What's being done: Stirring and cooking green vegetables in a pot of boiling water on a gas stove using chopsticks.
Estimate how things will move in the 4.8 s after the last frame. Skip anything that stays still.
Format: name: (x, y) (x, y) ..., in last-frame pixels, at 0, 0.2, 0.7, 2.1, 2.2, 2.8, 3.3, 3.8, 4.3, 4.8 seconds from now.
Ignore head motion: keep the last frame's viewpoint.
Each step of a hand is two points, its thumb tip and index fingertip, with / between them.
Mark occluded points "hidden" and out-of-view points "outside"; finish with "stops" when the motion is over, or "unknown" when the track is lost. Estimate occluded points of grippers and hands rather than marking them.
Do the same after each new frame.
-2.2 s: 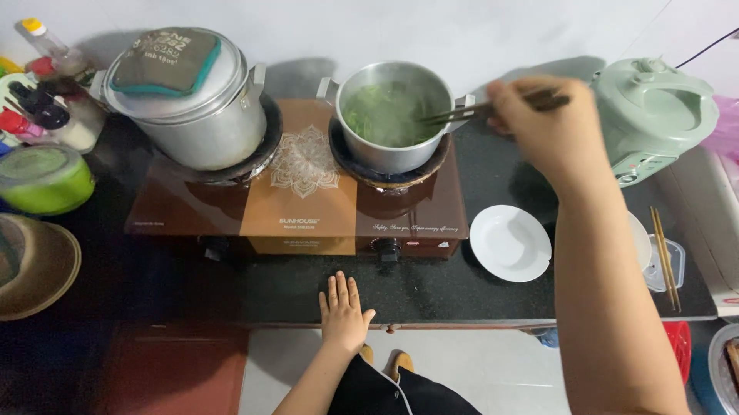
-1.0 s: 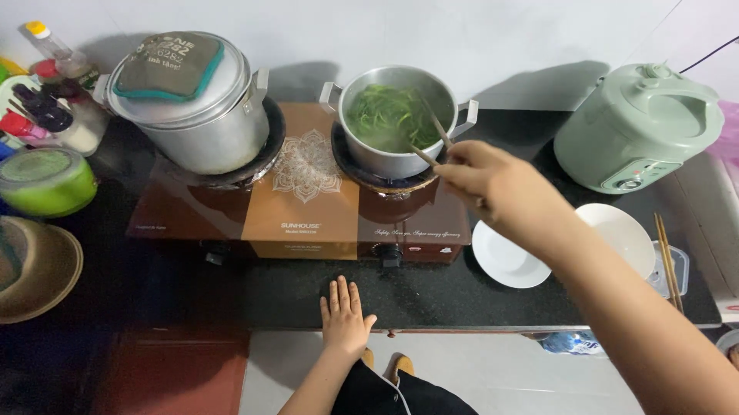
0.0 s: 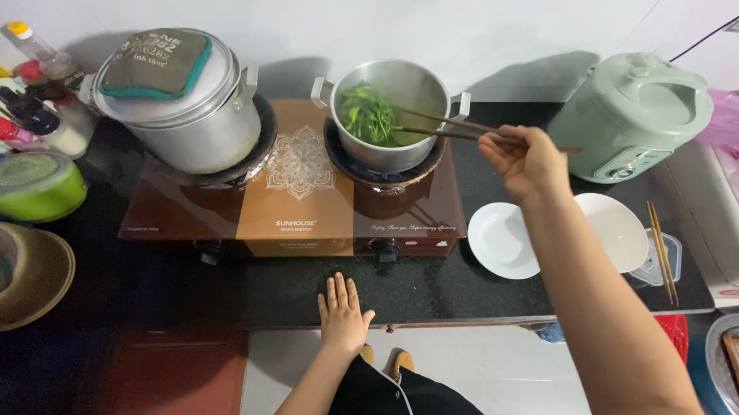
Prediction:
pair of long dark cooking chopsticks: (473, 131) (499, 109) (446, 143) (439, 136) (439, 137) (446, 115) (446, 122) (464, 89) (487, 86) (502, 102)
right hand: (523, 133)/(505, 132) (555, 88)/(537, 95) (446, 149)/(442, 141) (460, 125)/(455, 125) (458, 131)/(454, 132) (452, 118)/(448, 117) (462, 94)/(456, 104) (480, 45)/(480, 60) (497, 53)/(500, 59) (516, 80)/(508, 84)

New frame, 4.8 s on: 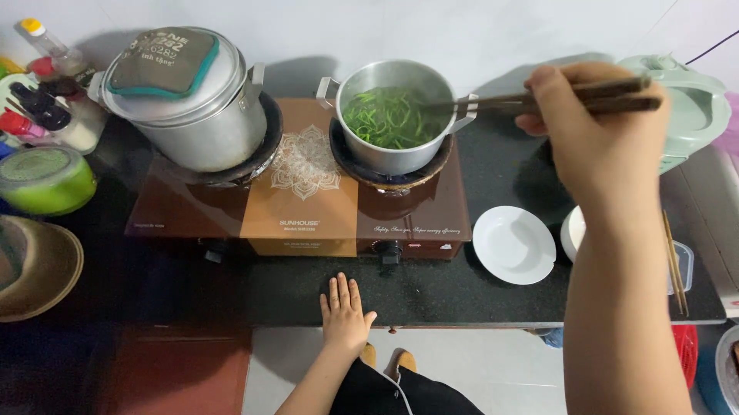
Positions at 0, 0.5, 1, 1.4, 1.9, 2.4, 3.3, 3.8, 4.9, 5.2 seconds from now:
pair of long dark cooking chopsticks: (514, 104) (479, 115) (462, 123) (502, 112) (514, 105) (453, 108) (470, 100) (477, 109) (435, 143) (444, 139)
right hand: (529, 82)/(521, 86) (492, 113)/(488, 110) (477, 112)/(471, 117) (523, 75)/(514, 83) (551, 59)/(541, 72) (468, 117)/(461, 111) (495, 54)/(493, 66) (491, 89)/(490, 88) (447, 154)/(444, 146) (461, 138)/(456, 134)

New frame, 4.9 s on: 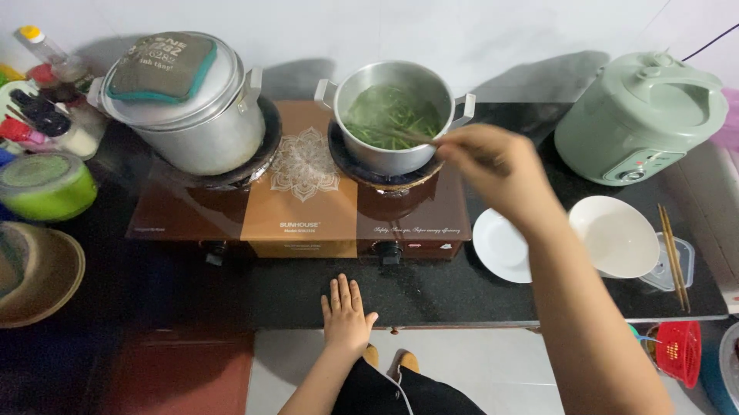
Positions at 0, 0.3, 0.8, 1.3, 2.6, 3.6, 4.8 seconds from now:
pair of long dark cooking chopsticks: (436, 142) (445, 138) (485, 106) (511, 98) (506, 81) (450, 126) (455, 146)
right hand: (449, 153)/(445, 145) (462, 137)/(457, 133) (501, 79)/(498, 85) (522, 73)/(517, 76) (525, 37)/(524, 58) (462, 110)/(459, 114) (476, 161)/(473, 153)

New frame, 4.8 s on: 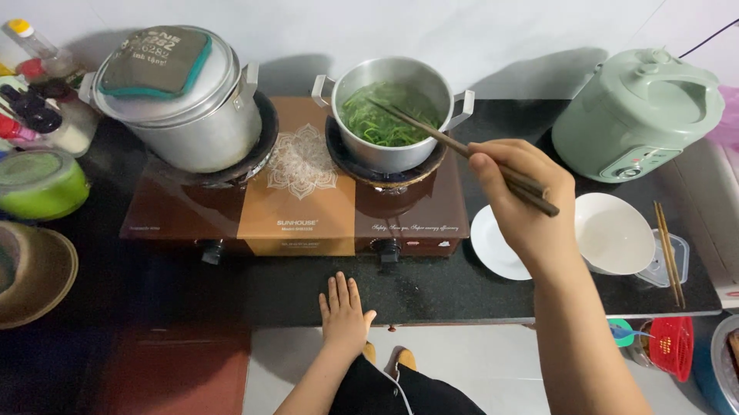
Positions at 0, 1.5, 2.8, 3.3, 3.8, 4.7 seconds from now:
pair of long dark cooking chopsticks: (453, 145) (458, 129) (462, 121) (450, 126) (482, 96) (483, 103)
right hand: (474, 160)/(472, 152) (474, 132)/(466, 126) (489, 93)/(479, 113) (471, 103)/(457, 115) (511, 53)/(497, 71) (508, 94)/(500, 102)

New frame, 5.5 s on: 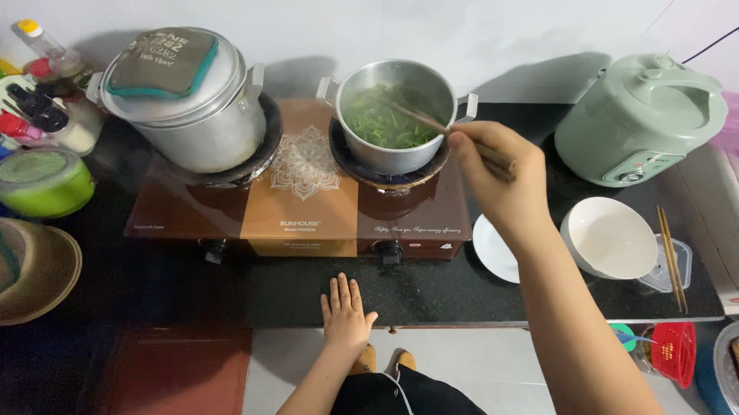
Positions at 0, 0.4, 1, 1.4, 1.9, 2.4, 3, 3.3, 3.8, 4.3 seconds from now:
pair of long dark cooking chopsticks: (446, 131) (445, 151) (465, 141) (468, 160) (459, 196) (459, 207) stops
right hand: (452, 143)/(449, 135) (470, 157)/(464, 157) (496, 117)/(486, 132) (506, 183)/(498, 182) (486, 249)/(484, 232) (475, 262)/(474, 238) stops

